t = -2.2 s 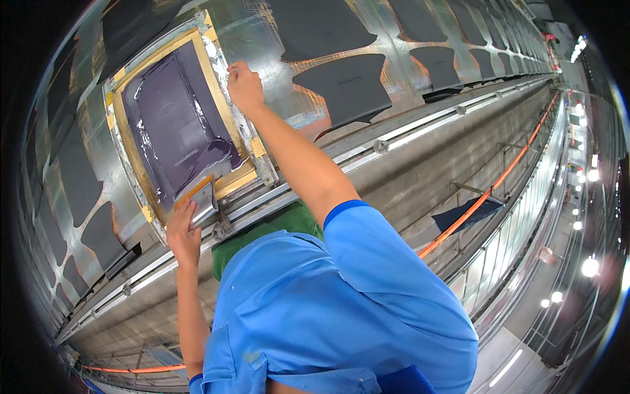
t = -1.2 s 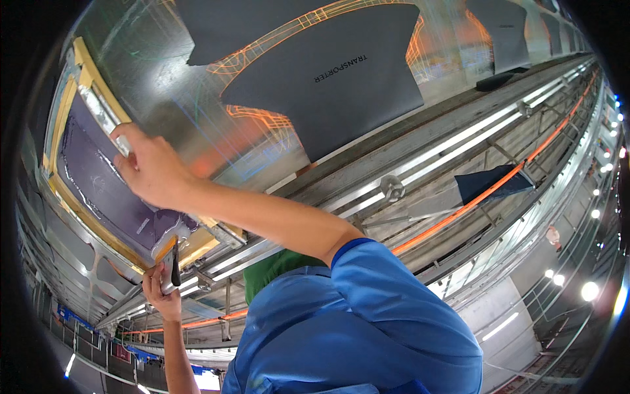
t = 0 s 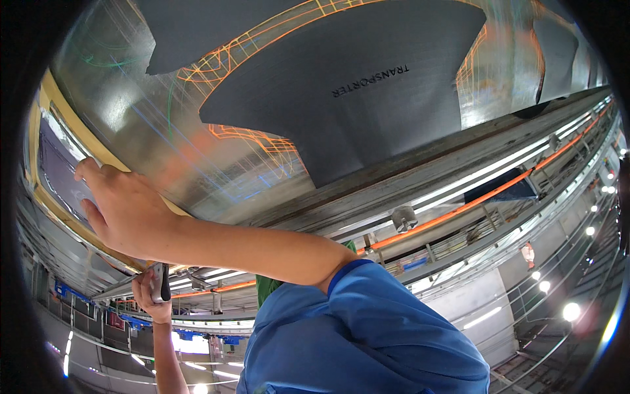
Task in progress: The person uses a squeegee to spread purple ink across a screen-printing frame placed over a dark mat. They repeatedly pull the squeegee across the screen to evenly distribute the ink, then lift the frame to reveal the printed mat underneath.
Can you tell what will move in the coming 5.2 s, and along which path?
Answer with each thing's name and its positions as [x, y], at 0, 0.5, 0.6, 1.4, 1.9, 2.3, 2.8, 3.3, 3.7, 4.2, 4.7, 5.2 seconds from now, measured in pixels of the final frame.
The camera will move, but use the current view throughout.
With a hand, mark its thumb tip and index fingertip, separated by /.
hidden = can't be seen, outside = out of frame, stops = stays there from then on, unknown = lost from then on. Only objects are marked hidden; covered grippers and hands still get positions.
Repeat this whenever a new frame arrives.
screen-printing frame with purple mesh: [67, 182] [58, 174] [57, 170] [54, 168] [63, 180] [67, 182] [66, 187] [108, 208] [132, 158] [166, 120] [179, 129] [162, 109]
metal squeegee with orange blade: [159, 282] [156, 286] [155, 284] [150, 285] [161, 290] [164, 296] [164, 286] [216, 265] [220, 253] [234, 196] [96, 66] [259, 215]
left hand: [157, 280]/[149, 271] [154, 284]/[147, 273] [154, 284]/[145, 271] [149, 281]/[144, 273] [160, 284]/[151, 274] [161, 287]/[152, 276] [163, 284]/[153, 275] [218, 287]/[204, 274] [231, 268]/[215, 262] [240, 209]/[231, 195] [91, 84]/[91, 62] [244, 223]/[250, 212]
right hand: [93, 209]/[89, 178] [89, 211]/[86, 180] [88, 210]/[86, 180] [90, 208]/[84, 179] [103, 214]/[93, 177] [112, 220]/[100, 182] [108, 206]/[98, 180] [179, 50]/[161, 33] outside outside outside outside

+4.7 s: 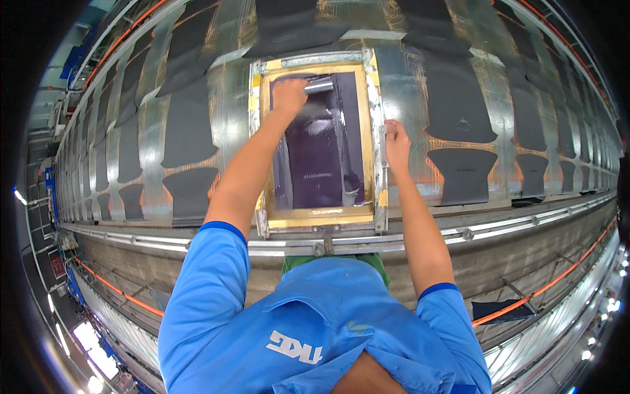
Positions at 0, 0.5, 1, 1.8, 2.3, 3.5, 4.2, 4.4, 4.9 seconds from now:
screen-printing frame with purple mesh: [317, 140] [319, 127] [323, 139] [329, 136] [344, 131] [317, 122] [346, 123] [348, 117] [343, 117]
metal squeegee with orange blade: [310, 87] [322, 197] [318, 112] [327, 124] [351, 188] [318, 205] [332, 70] [337, 122] [324, 103]
left hand: [304, 90]/[309, 83] [310, 199]/[320, 192] [308, 118]/[312, 113] [317, 128]/[321, 125] [341, 196]/[348, 184] [310, 217]/[321, 199] [327, 77]/[326, 69] [326, 125]/[334, 119] [322, 113]/[321, 105]
right hand: [392, 122]/[389, 118] [394, 110]/[390, 107] [396, 128]/[392, 124] [400, 124]/[398, 120] [420, 105]/[416, 101] [398, 99]/[393, 95] [413, 110]/[409, 108] stops

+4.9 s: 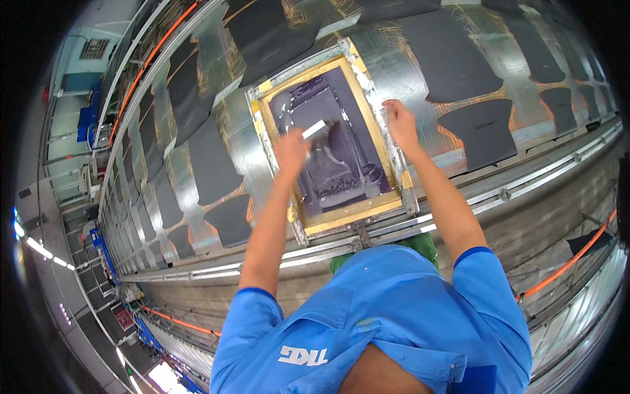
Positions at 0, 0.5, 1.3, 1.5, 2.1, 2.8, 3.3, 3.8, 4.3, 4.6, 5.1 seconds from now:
screen-printing frame with purple mesh: [329, 140] [332, 138] [330, 140] [331, 143] [332, 147] [346, 125] [311, 143] [311, 147] [319, 155] stops
metal squeegee with orange blade: [309, 133] [325, 147] [347, 207] [329, 158] [323, 131] [376, 174] [335, 200] [327, 215] [300, 127] [303, 120] [333, 201]
left hand: [310, 143]/[307, 136] [316, 149]/[319, 140] [338, 208]/[346, 199] [323, 161]/[326, 154] [315, 136]/[318, 128] [374, 188]/[376, 170] [331, 214]/[334, 195] [323, 226]/[327, 210] [294, 136]/[294, 125] [296, 130]/[300, 120] [324, 206]/[328, 195]
right hand: [391, 106]/[387, 104] [396, 109]/[392, 107] [395, 101]/[390, 100] [394, 106]/[392, 102] [394, 111]/[391, 109] [412, 77]/[408, 74] [375, 102]/[372, 99] [365, 101]/[362, 98] [383, 121]/[380, 119] stops

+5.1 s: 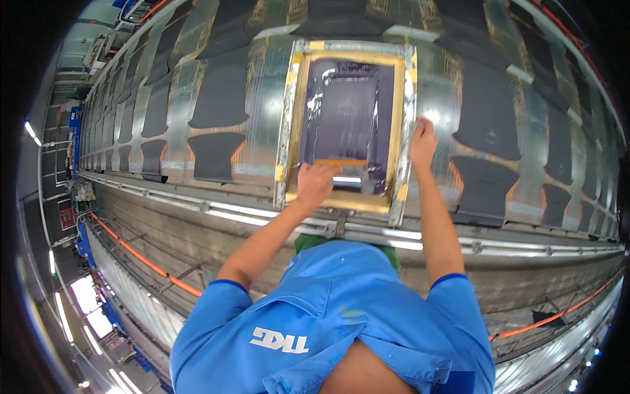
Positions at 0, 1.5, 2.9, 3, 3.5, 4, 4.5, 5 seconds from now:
screen-printing frame with purple mesh: [346, 124] [348, 137] [348, 129] [340, 127] [336, 114] [339, 113] [338, 143] [361, 123]
metal squeegee with orange blade: [341, 174] [342, 195] [347, 193] [340, 185] [340, 184] [324, 186] [331, 163] [367, 98]
left hand: [329, 175]/[339, 166] [334, 193]/[342, 189] [337, 198]/[348, 188] [335, 195]/[341, 181] [328, 193]/[344, 181] [314, 193]/[325, 180] [322, 165]/[333, 154] [355, 100]/[364, 95]
right hand: [422, 123]/[420, 119] [422, 129]/[420, 126] [428, 113]/[426, 110] [421, 108]/[419, 104] [418, 107]/[415, 104] [416, 100]/[414, 97] [417, 134]/[414, 130] [434, 124]/[431, 122]

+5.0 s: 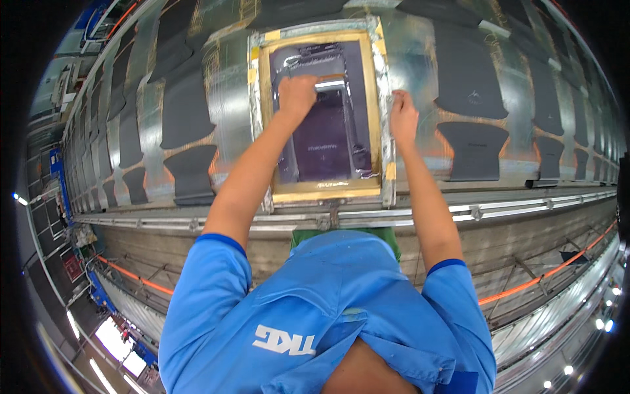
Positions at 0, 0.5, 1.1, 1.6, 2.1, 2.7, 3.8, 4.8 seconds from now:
screen-printing frame with purple mesh: [321, 113] [322, 110] [321, 107] [323, 110] [320, 112] [320, 113] [270, 125] [243, 123]
metal squeegee with orange blade: [321, 86] [323, 151] [321, 117] [316, 55] [322, 167] [312, 54] [286, 189] [247, 184]
left hand: [309, 91]/[318, 83] [308, 151]/[317, 144] [309, 114]/[319, 107] [306, 61]/[309, 52] [312, 168]/[322, 163] [299, 63]/[305, 57] [276, 196]/[282, 184] [245, 200]/[245, 182]
right hand: [397, 97]/[394, 95] [400, 92]/[397, 89] [403, 90]/[399, 87] [399, 88]/[395, 85] [398, 92]/[394, 89] [398, 99]/[394, 96] [347, 89]/[345, 86] [307, 91]/[307, 88]

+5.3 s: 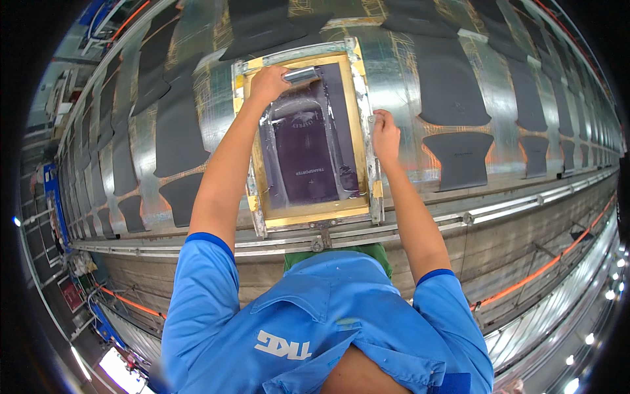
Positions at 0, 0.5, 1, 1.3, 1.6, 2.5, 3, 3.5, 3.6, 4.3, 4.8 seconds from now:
screen-printing frame with purple mesh: [306, 136] [288, 139] [344, 121] [372, 111] [376, 112] [385, 127] [389, 127] [382, 124] [382, 124] [378, 127] [355, 135]
metal squeegee with orange blade: [296, 78] [292, 195] [311, 70] [353, 117] [333, 61] [385, 157] [373, 68] [391, 185] [395, 187] [387, 192] [358, 203]
left hand: [286, 86]/[289, 79] [279, 200]/[287, 193] [302, 77]/[299, 69] [339, 117]/[346, 107] [327, 69]/[321, 62] [373, 160]/[383, 153] [365, 76]/[360, 71] [384, 185]/[393, 180] [388, 189]/[396, 184] [383, 202]/[390, 188] [350, 213]/[359, 200]
right hand: [380, 116]/[377, 113] [352, 117]/[349, 114] [392, 104]/[390, 102] [419, 103]/[416, 100] [419, 101]/[416, 100] [441, 117]/[437, 114] [441, 117]/[437, 114] [440, 110]/[436, 106] [441, 109]/[437, 105] [436, 115]/[433, 112] [416, 123]/[418, 117]

